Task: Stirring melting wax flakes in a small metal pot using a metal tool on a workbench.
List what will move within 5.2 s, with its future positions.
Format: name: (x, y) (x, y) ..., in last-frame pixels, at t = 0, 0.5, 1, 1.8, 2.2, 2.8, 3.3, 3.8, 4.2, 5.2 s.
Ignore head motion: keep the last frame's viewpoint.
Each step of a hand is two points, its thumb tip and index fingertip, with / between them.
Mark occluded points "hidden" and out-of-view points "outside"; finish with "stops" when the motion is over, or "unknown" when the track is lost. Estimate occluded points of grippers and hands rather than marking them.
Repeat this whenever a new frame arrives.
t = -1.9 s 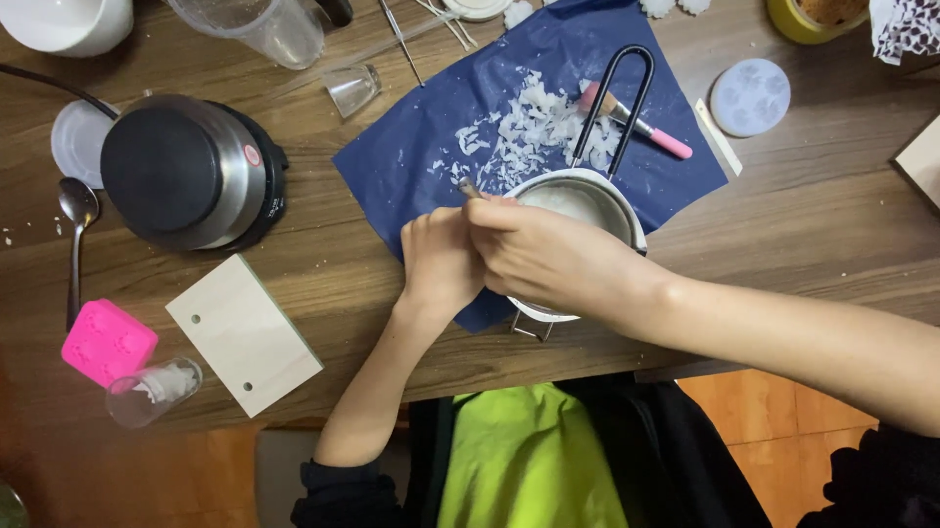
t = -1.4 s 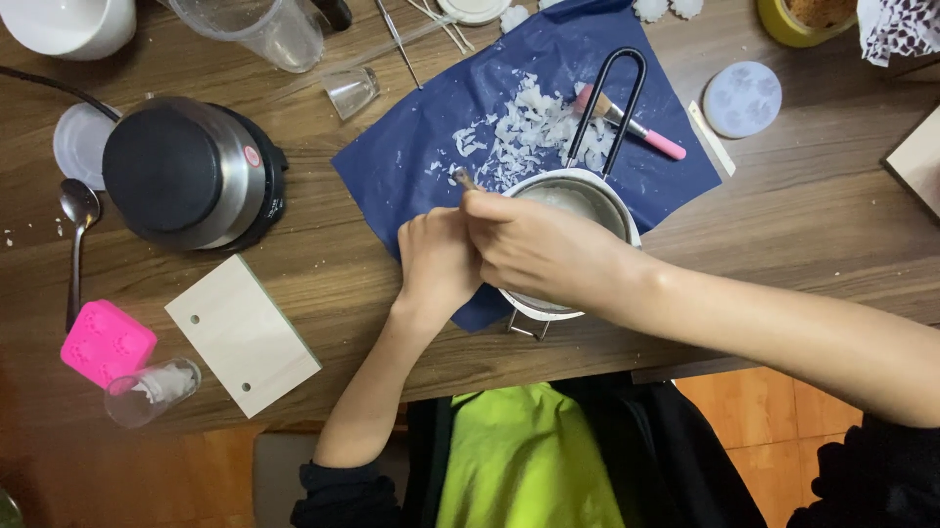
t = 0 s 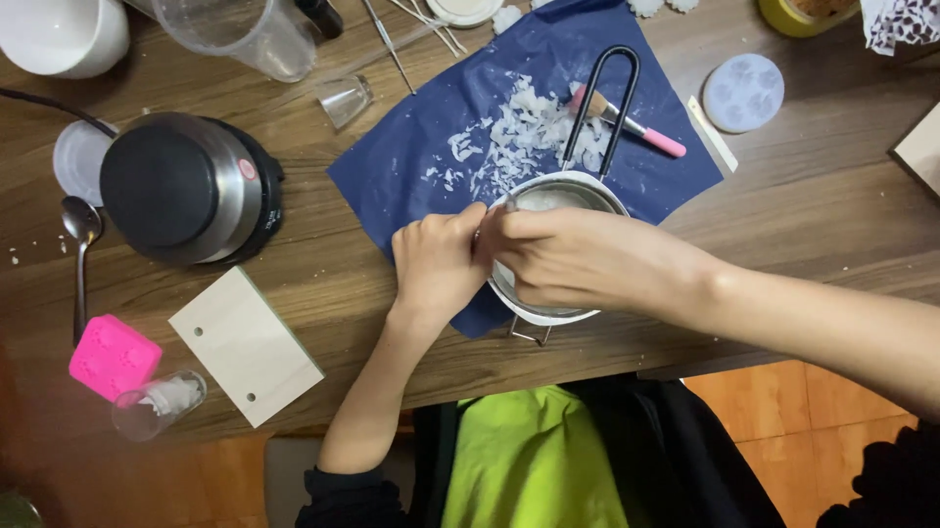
thin metal stirring tool with spoon end: (513, 223) (502, 222) hidden hidden (502, 237) (490, 226) (502, 214) (618, 250) (572, 254) (491, 261)
left hand: (493, 224)/(469, 243) (484, 227)/(468, 247) (501, 212)/(469, 246) (494, 201)/(485, 174) (500, 238)/(527, 225) (498, 210)/(529, 238) (502, 207)/(541, 208) (513, 221)/(534, 195) (514, 264)/(534, 200) (495, 249)/(523, 249)
right hand: (544, 249)/(537, 255) (528, 258)/(522, 255) (553, 265)/(538, 259) (559, 251)/(544, 252) (515, 259)/(526, 255) (505, 253)/(521, 240) (518, 249)/(524, 236) (625, 254)/(643, 262) (566, 259)/(547, 259) (508, 271)/(540, 264)

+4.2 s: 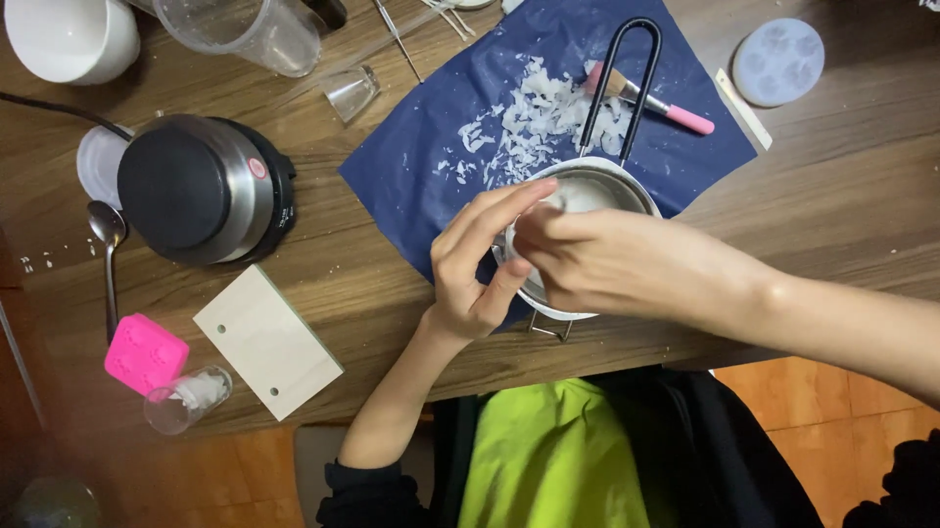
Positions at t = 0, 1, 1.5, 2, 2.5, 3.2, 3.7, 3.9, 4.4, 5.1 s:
small metal melting pot with black loop handle: (580, 238) (585, 232) (584, 238) (582, 238) (585, 235) (593, 234) stops
thin metal stirring tool with spoon end: (587, 246) (502, 254) (526, 185) (524, 217) (512, 199) (503, 234) (478, 239) (468, 246) (478, 245) (485, 249)
left hand: (521, 262)/(543, 191) (502, 246)/(534, 243) (512, 207)/(527, 201) (510, 204)/(534, 170) (485, 260)/(498, 179) (511, 292)/(456, 190) (498, 298)/(461, 219) (450, 264)/(499, 229) (460, 237)/(501, 241) (474, 245)/(505, 245)
right hand: (580, 251)/(561, 251) (521, 265)/(554, 256) (536, 230)/(542, 219) (553, 239)/(529, 236) (536, 239)/(533, 224) (513, 264)/(520, 237) (490, 276)/(513, 246) (475, 281)/(510, 252) (479, 288)/(494, 253) (478, 299)/(480, 255)

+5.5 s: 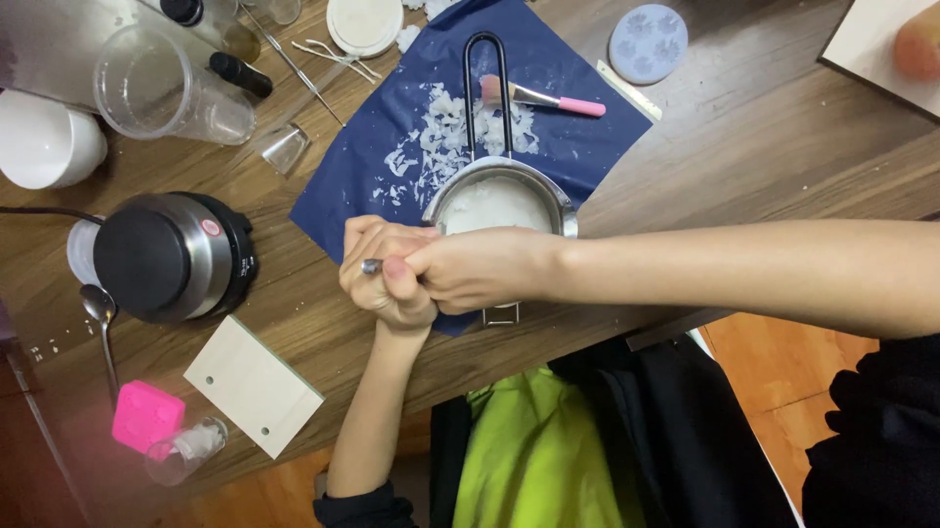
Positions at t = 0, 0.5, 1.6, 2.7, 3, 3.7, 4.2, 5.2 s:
small metal melting pot with black loop handle: (499, 230) (503, 232) (535, 257) (518, 251) (515, 247) (483, 244) (513, 241) (481, 232)
thin metal stirring tool with spoon end: (420, 263) (402, 253) (457, 300) (447, 256) (445, 226) (459, 170) (441, 188) (422, 224)
left hand: (392, 259)/(435, 256) (377, 254)/(425, 252) (418, 310)/(427, 314) (442, 250)/(446, 262) (483, 270)/(393, 206) (428, 236)/(431, 181) (437, 186)/(423, 171) (402, 209)/(407, 185)
right hand: (426, 301)/(419, 269) (424, 279)/(424, 266) (520, 321)/(533, 277) (463, 261)/(460, 258) (459, 252)/(462, 237) (472, 202)/(470, 187) (433, 209)/(424, 188) (473, 204)/(433, 209)

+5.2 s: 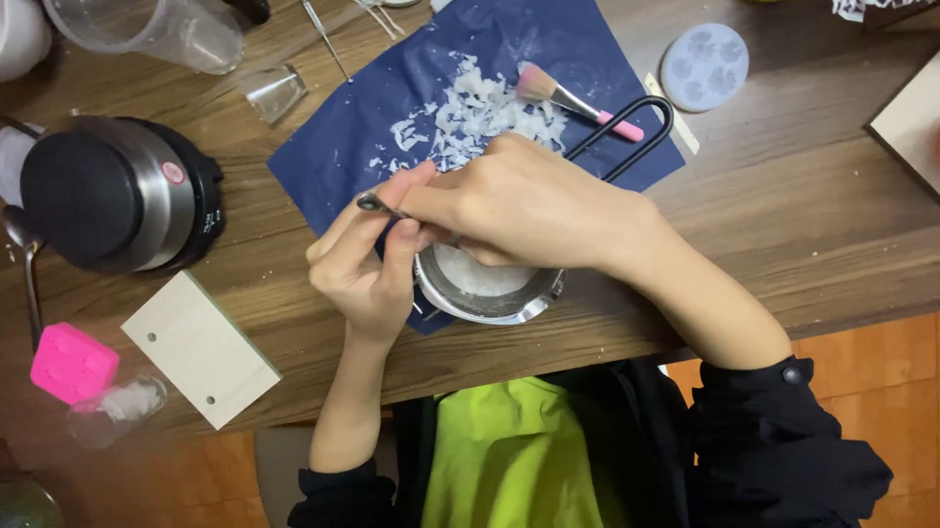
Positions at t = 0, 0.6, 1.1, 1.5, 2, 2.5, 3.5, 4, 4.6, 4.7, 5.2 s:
small metal melting pot with black loop handle: (489, 252) (499, 250) stops
thin metal stirring tool with spoon end: (421, 224) (429, 235) (410, 214) (408, 201) (423, 163) (423, 171) (425, 168) (425, 188) (427, 193) (429, 197) (423, 184)
left hand: (405, 213)/(414, 181) (423, 208)/(433, 190) (406, 198)/(411, 171) (403, 188)/(412, 163) (406, 218)/(399, 140) (418, 201)/(397, 147) (450, 210)/(418, 160) (449, 205)/(425, 159) (447, 209)/(427, 174) (444, 213)/(424, 178) (451, 202)/(442, 158)
right hand: (481, 212)/(437, 211) (477, 209)/(443, 223) (448, 210)/(429, 220) (436, 202)/(426, 217) (415, 187)/(411, 188) (416, 191)/(406, 186) (422, 196)/(439, 196) (417, 203)/(439, 205) (422, 210)/(438, 209) (421, 216)/(438, 217) (418, 201)/(449, 206)

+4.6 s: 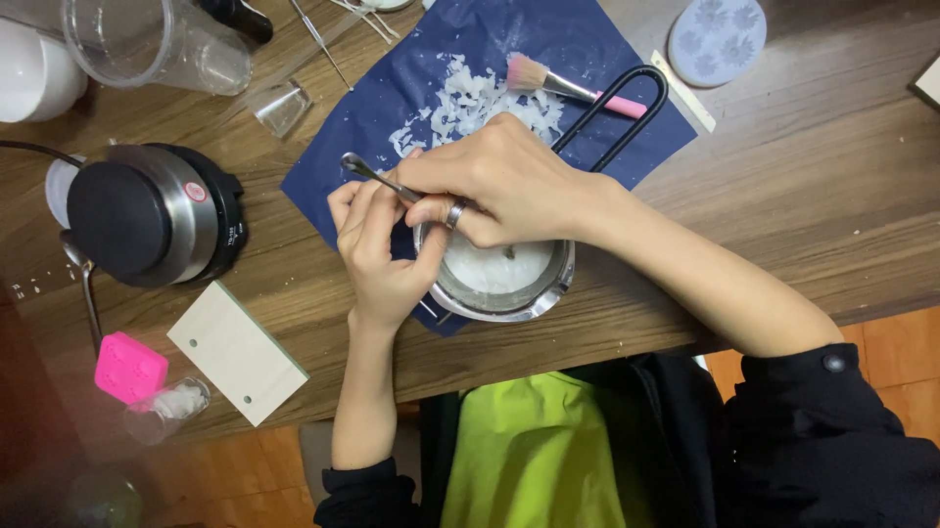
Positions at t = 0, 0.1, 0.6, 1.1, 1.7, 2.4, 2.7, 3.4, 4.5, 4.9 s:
small metal melting pot with black loop handle: (496, 246) (497, 247) (498, 245) (495, 246) (493, 247) (493, 248) (496, 251) (495, 248) (489, 260) (494, 267)
thin metal stirring tool with spoon end: (411, 197) (412, 200) (409, 187) (416, 198) (412, 206) (420, 187) (420, 160) (412, 158) (404, 201) (386, 215)
left hand: (444, 209)/(419, 176) (441, 213)/(417, 180) (445, 202)/(430, 159) (449, 208)/(431, 180) (450, 211)/(430, 180) (440, 202)/(437, 210) (442, 195)/(434, 206) (465, 198)/(450, 202) (431, 189)/(439, 191) (436, 190)/(440, 187)
right hand: (404, 214)/(425, 211) (403, 220)/(425, 219) (404, 205)/(438, 207) (414, 207)/(434, 213) (413, 217)/(434, 217) (418, 195)/(465, 200) (421, 167)/(459, 182) (338, 117)/(354, 112) (328, 62)/(384, 125) (297, 103)/(365, 153)

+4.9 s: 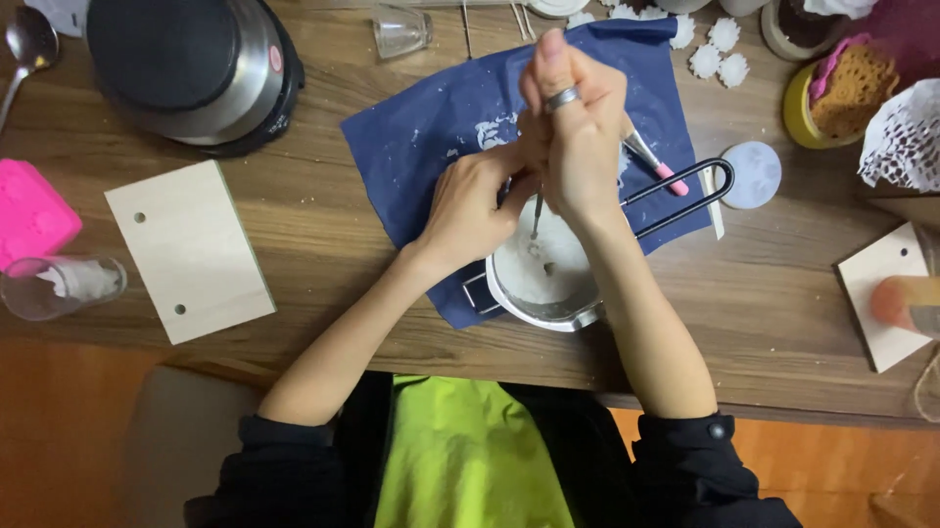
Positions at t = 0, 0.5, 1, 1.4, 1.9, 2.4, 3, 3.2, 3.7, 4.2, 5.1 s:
small metal melting pot with black loop handle: (549, 267) (553, 261) (552, 262) (552, 263) (563, 258) (571, 256) (552, 258) (544, 236) (557, 242) (560, 241) (553, 240)
thin metal stirring tool with spoon end: (542, 176) (537, 173) (536, 172) (542, 186) (716, 170) (741, 149) (678, 195) hidden hidden hidden hidden
left hand: (531, 177)/(532, 177) (529, 172)/(530, 177) (528, 172)/(533, 173) (529, 171)/(533, 171) (550, 214)/(571, 202) (523, 158)/(521, 193) (501, 164)/(524, 147) (495, 169)/(502, 159) (581, 241)/(584, 230) (564, 265)/(554, 252) (546, 260)/(546, 259)
right hand: (551, 39)/(546, 114) (547, 31)/(571, 101) (526, 39)/(568, 102) (550, 63)/(583, 135) outside/(866, 163) outside/(901, 173) (701, 147)/(669, 139) (828, 247)/(723, 297) outside outside outside

